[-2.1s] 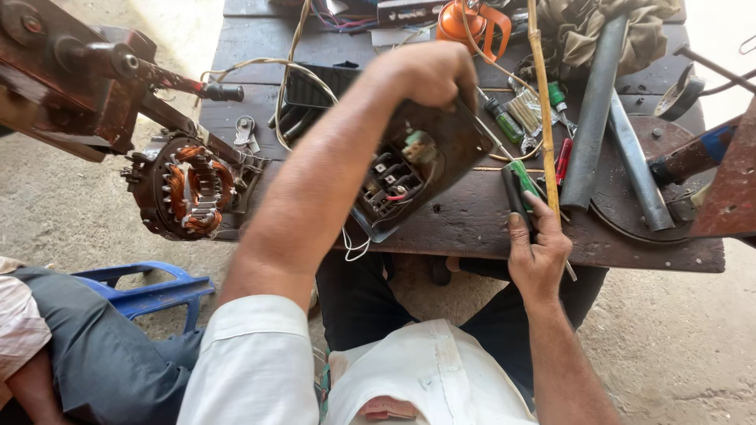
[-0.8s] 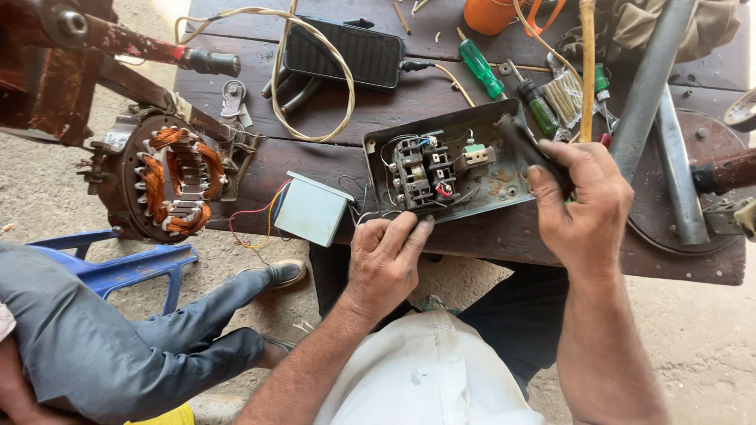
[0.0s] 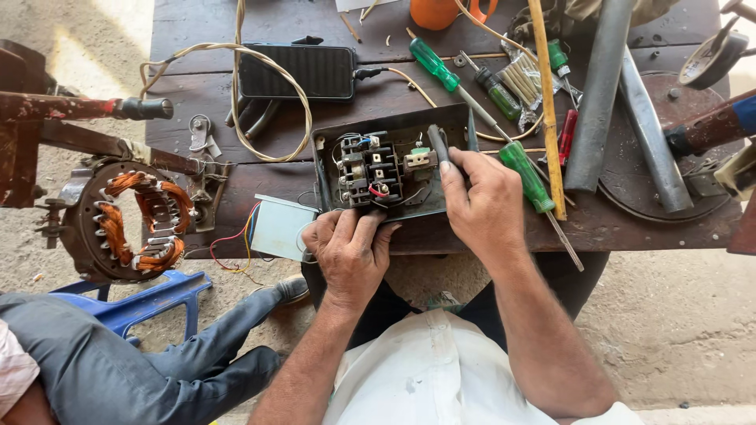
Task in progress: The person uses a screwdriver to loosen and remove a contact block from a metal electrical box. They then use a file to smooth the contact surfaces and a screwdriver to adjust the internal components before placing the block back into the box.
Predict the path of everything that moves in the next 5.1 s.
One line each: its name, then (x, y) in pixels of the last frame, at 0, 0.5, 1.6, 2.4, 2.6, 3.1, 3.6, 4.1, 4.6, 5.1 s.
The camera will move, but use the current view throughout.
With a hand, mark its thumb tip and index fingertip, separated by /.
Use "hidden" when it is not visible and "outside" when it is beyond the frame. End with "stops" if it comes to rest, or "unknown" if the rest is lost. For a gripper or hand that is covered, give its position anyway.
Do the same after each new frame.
open metal electrical box: (396, 165) (398, 170) (394, 174) (400, 165) (406, 164) (422, 144) (416, 141) (406, 162) stops
dark rolled sandpaper file: (441, 151) (440, 163) (437, 176) (447, 172) (453, 136) (320, 159) (324, 210) (635, 265) (676, 273) (717, 281)
left hand: (397, 224)/(382, 217) (395, 225)/(384, 223) (395, 223)/(384, 224) (393, 223)/(384, 219) (392, 222)/(382, 215) (384, 220)/(375, 211) (381, 222)/(375, 215) (422, 261)/(420, 258) (686, 292)/(707, 236) outside
right hand: (450, 174)/(452, 163) (442, 172)/(445, 163) (442, 183)/(447, 174) (440, 182)/(446, 173) (438, 155)/(441, 131) (327, 192)/(337, 181) (335, 221)/(336, 203) (652, 282)/(662, 275) outside outside

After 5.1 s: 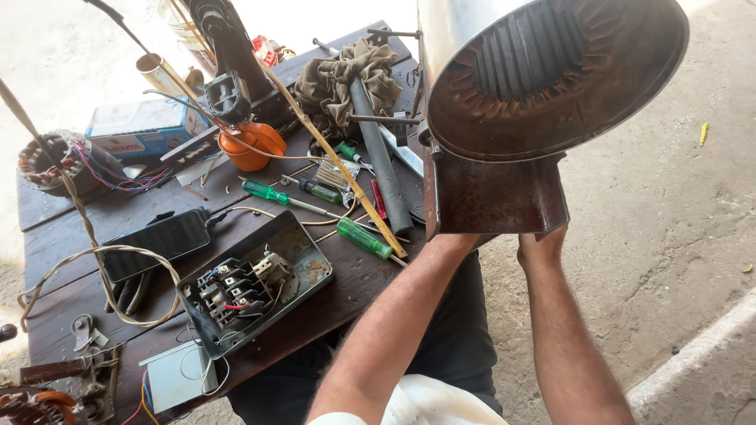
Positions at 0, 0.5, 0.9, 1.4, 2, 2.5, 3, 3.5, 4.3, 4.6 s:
dark rolled sandpaper file: (490, 257) (520, 247) (373, 339) (364, 366) (337, 424) outside outside outside (302, 424) (303, 423)
cream contact block: hidden (449, 266) (355, 383) outside outside outside outside outside outside outside
left hand: (513, 181)/(503, 155) (455, 294)/(431, 243) (368, 420)/(340, 353) outside/(338, 385) outside/(352, 424) outside outside outside outside/(335, 415) outside
right hand: (524, 197)/(527, 188) (521, 272)/(518, 265) (386, 336)/(370, 325) (373, 371)/(365, 359) outside/(335, 411) outside outside outside (306, 423)/(296, 408) (298, 424)/(284, 410)

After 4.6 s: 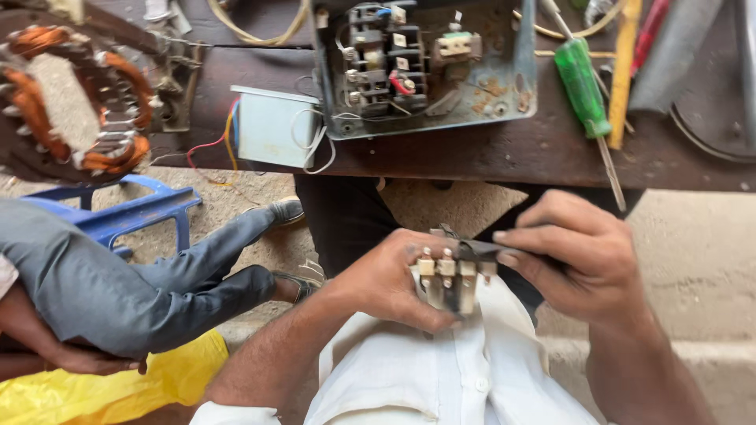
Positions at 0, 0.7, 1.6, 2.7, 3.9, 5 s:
dark rolled sandpaper file: (487, 250) (476, 245) (469, 246) (538, 207) (437, 141) (466, 129)
cream contact block: (454, 279) (444, 266) (467, 160) (498, 165) (465, 158) (451, 138)
left hand: (450, 319)/(471, 275) (449, 312)/(478, 252) (475, 211)/(455, 109) (487, 252)/(502, 106) (503, 212)/(517, 147) (470, 186)/(468, 138)
right hand: (472, 246)/(474, 224) (466, 246)/(468, 224) (485, 240)/(479, 221) (560, 191)/(529, 181) (480, 160)/(499, 128) (470, 135)/(494, 113)

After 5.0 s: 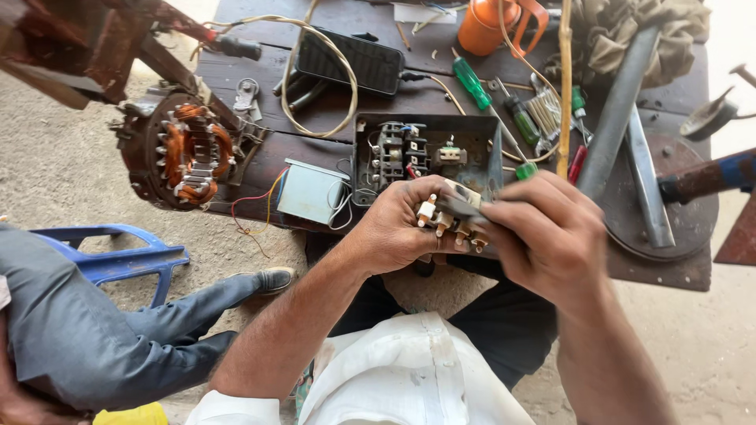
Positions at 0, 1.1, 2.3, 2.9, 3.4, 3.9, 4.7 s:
dark rolled sandpaper file: (468, 210) (536, 206) (469, 223) (448, 221) (546, 220) (518, 206) (496, 194)
cream contact block: (455, 216) (451, 223) (461, 225) (459, 230) (467, 226) (450, 216) (463, 179)
left hand: (466, 249)/(466, 217) (462, 251)/(465, 219) (480, 263)/(481, 225) (488, 273)/(489, 237) (478, 262)/(480, 184) (465, 251)/(463, 175) (471, 210)/(475, 137)
right hand: (470, 214)/(485, 203) (555, 226)/(566, 218) (469, 224)/(481, 208) (470, 228)/(483, 215) (566, 229)/(576, 223) (532, 204)/(546, 198) (512, 210)/(520, 186)

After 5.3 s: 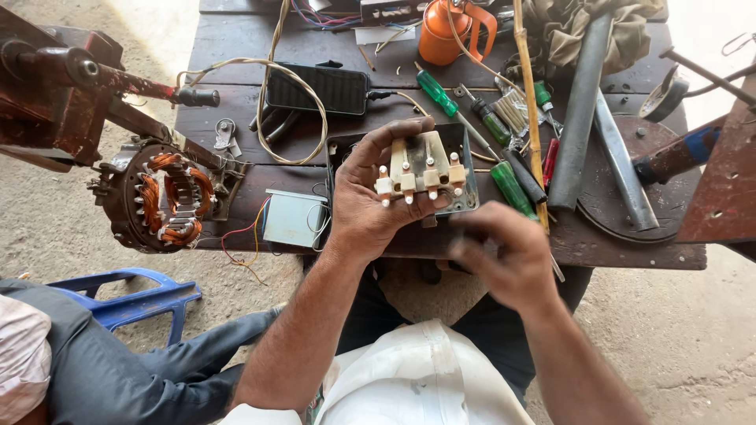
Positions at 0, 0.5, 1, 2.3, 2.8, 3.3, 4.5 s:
cream contact block: (419, 169) (428, 208) (458, 226) (426, 160) (408, 162) (410, 167) (412, 178)
left hand: (441, 205)/(417, 130) (431, 248)/(444, 169) (440, 264)/(465, 182) (374, 167)/(357, 115) (352, 196)/(342, 167) (368, 204)/(357, 175) (410, 213)/(414, 204)
right hand: (448, 248)/(450, 217) (462, 221)/(445, 177) (478, 239)/(462, 196) (434, 179)/(427, 131) (418, 180)/(404, 136) (413, 188)/(399, 147) (551, 233)/(562, 227)

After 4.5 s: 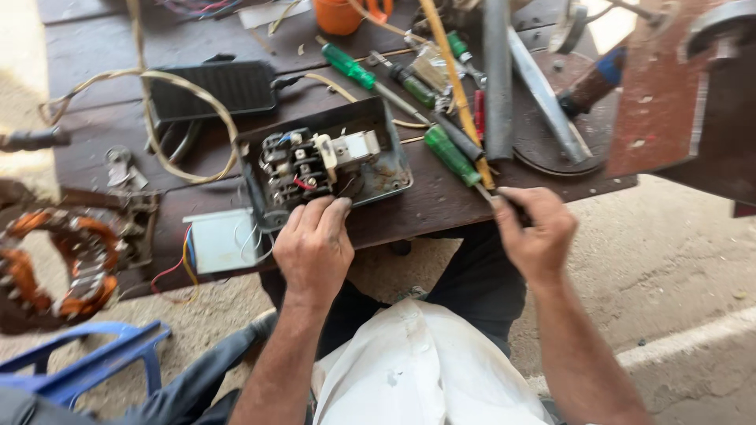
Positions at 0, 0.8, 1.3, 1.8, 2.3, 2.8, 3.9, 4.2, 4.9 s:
open metal electrical box: (324, 162) (336, 165) (345, 168) (345, 185) (313, 196) (313, 196) (314, 197) (318, 197) (312, 193)
cream contact block: (343, 151) (343, 151) (343, 151) (343, 151) (343, 151) (343, 151) (314, 193) (318, 191) (332, 189)
small pale blue module with wires: (223, 241) (223, 241) (182, 217) (191, 213) (204, 225) (183, 232) stops
left hand: (341, 210)/(343, 200) (307, 263)/(297, 252) (209, 251)/(103, 186) (210, 250)/(130, 178) (218, 253)/(178, 195) (229, 268)/(215, 238) (293, 229)/(301, 199) (298, 224)/(309, 196) (310, 216)/(311, 181)
right hand: (490, 196)/(499, 188) (387, 205)/(396, 190) (394, 204)/(404, 192) (391, 229)/(402, 218) (376, 211)/(370, 202) (331, 98)/(321, 96) (332, 203)/(324, 186) (331, 198)/(330, 182) (348, 198)/(354, 170)

